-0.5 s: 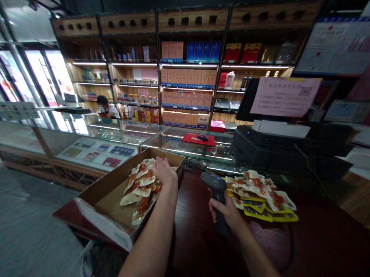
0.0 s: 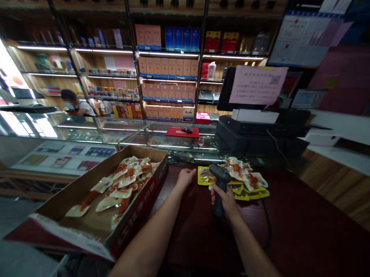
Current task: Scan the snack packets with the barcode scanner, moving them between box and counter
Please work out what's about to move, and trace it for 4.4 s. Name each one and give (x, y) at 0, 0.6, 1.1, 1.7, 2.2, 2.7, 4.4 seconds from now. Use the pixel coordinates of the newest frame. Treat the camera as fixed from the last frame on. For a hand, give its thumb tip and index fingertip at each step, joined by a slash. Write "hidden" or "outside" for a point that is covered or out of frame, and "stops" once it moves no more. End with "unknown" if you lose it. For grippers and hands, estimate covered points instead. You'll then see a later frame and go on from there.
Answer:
black handheld barcode scanner: (220, 185) (224, 184) (216, 189) (211, 192) (210, 193) (208, 191) (221, 187)
yellow snack packet: (206, 176) (207, 173) (189, 172) (186, 170) (185, 170) (167, 152) (137, 162)
left hand: (196, 169)/(195, 175) (204, 182)/(199, 176) (182, 166)/(179, 168) (178, 166)/(178, 167) (177, 166)/(177, 167) (158, 158)/(161, 154) (205, 164)/(202, 166)
right hand: (213, 184)/(214, 188) (218, 183)/(218, 186) (210, 188)/(210, 185) (204, 192)/(205, 191) (204, 192)/(204, 189) (201, 192)/(200, 188) (216, 189)/(213, 184)

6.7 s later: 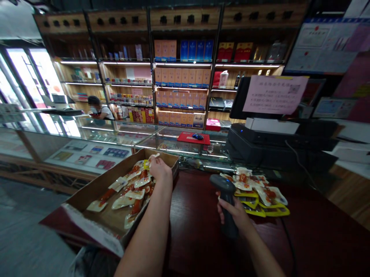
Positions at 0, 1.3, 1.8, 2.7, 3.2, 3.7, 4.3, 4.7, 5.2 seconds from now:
black handheld barcode scanner: (226, 199) (241, 200) (233, 202) (230, 202) (236, 203) (235, 201) (243, 201) (243, 203) (246, 206)
shallow cardboard box with red label: (123, 196) (123, 196) (123, 196) (123, 196) (123, 196) (126, 194) (129, 198) (141, 193) (155, 181)
yellow snack packet: (145, 165) (145, 165) (145, 165) (145, 165) (145, 165) (145, 165) (161, 170) (176, 175) (182, 174)
white sausage snack packet: hidden hidden (200, 175) (201, 174) (189, 160) hidden hidden hidden hidden
left hand: (151, 155)/(153, 155) (237, 177)/(235, 180) (191, 170)/(190, 171) (190, 170)/(191, 171) (183, 164)/(181, 164) (179, 161)/(175, 159) (184, 181)/(182, 180) (190, 197)/(185, 191) (181, 198)/(173, 191)
right hand: (218, 198)/(217, 194) (235, 203)/(231, 196) (226, 200)/(225, 197) (223, 200)/(222, 198) (229, 200)/(227, 198) (229, 200)/(226, 199) (237, 200)/(233, 195) (237, 202)/(233, 197) (241, 204)/(237, 198)

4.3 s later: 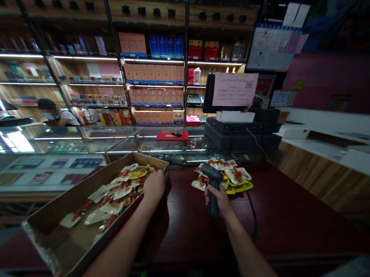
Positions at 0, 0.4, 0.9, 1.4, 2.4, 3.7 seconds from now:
black handheld barcode scanner: (213, 185) (214, 186) (217, 188) (226, 185) (221, 197) (230, 194)
shallow cardboard box with red label: (103, 208) (117, 200) (131, 184) stops
yellow snack packet: (139, 172) (155, 174) (160, 172) stops
left hand: (162, 178)/(161, 178) (169, 193)/(164, 187) (160, 195)/(151, 191) (203, 169)/(198, 173) (193, 171)/(190, 173) (190, 164)/(187, 167)
right hand: (208, 185)/(206, 182) (208, 186)/(206, 183) (212, 188)/(210, 184) (221, 185)/(219, 182) (215, 200)/(215, 194) (222, 193)/(226, 198)

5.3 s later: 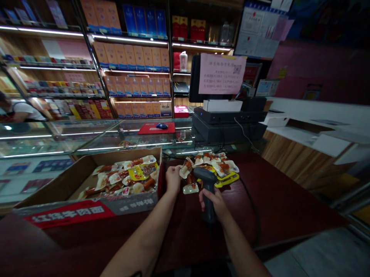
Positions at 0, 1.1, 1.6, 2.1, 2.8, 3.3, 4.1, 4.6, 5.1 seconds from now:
black handheld barcode scanner: (208, 189) (200, 194) (192, 191) (160, 200) (207, 183) (208, 185) (205, 186) stops
white sausage snack packet: (187, 167) (184, 167) (173, 152) hidden hidden hidden hidden hidden hidden
white sausage snack packet: (191, 183) (191, 183) (191, 183) (191, 183) (190, 181) (186, 186) (185, 177) (180, 165) (180, 165)
left hand: (178, 166)/(179, 169) (172, 167)/(176, 169) (158, 156)/(162, 157) (102, 163)/(99, 160) (194, 178)/(186, 175) (183, 178)/(176, 177) (176, 180)/(177, 179) (175, 170)/(178, 166) (175, 172)/(178, 167)
right hand: (203, 188)/(201, 183) (194, 197)/(194, 195) (188, 196)/(182, 188) (152, 212)/(153, 203) (201, 184)/(201, 179) (203, 186)/(201, 181) (200, 187)/(199, 182) stops

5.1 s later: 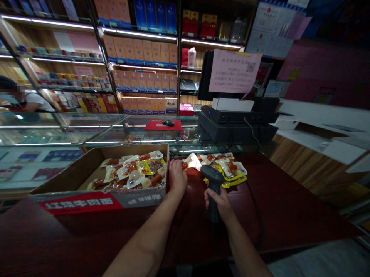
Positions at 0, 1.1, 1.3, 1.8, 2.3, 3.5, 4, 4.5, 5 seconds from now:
black handheld barcode scanner: (214, 187) (190, 187) (207, 178) (220, 176) (219, 177) (209, 185) (210, 183) (192, 187) (178, 191)
white sausage snack packet: (188, 163) (151, 158) hidden hidden hidden hidden hidden hidden hidden
white sausage snack packet: hidden (194, 161) (195, 160) (196, 159) hidden (181, 162) (181, 161) (153, 147) hidden
left hand: (182, 169)/(185, 164) (157, 153)/(157, 146) (186, 158)/(186, 152) (191, 160)/(185, 156) unknown
right hand: (208, 188)/(207, 183) (184, 190)/(182, 181) (200, 180)/(200, 184) (214, 177)/(214, 179) (214, 179)/(213, 172) (203, 186)/(204, 182) (204, 186)/(203, 180) (186, 196)/(183, 187) (171, 199)/(170, 189)

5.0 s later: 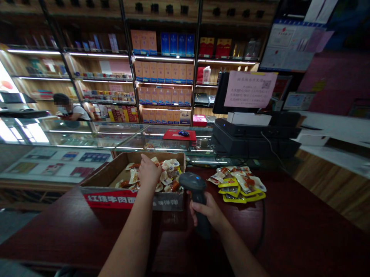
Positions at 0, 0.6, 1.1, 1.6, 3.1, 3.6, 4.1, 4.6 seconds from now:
black handheld barcode scanner: (197, 197) (234, 189) (236, 190) (232, 192) (228, 195) (206, 190) (199, 195) (233, 193)
white sausage snack packet: hidden hidden (219, 172) (203, 167) (205, 167) (165, 159) hidden hidden
left hand: (162, 165)/(146, 155) (215, 168)/(215, 169) (220, 178)/(214, 175) (209, 170)/(204, 167) (215, 171)/(210, 167) (169, 166)/(166, 164) (174, 157)/(174, 148) (211, 171)/(208, 173)
right hand: (191, 204)/(189, 194) (227, 190)/(227, 187) (229, 192)/(229, 189) (225, 194)/(224, 188) (223, 195)/(220, 190) (200, 194)/(197, 186) (193, 200)/(191, 191) (226, 193)/(226, 189)

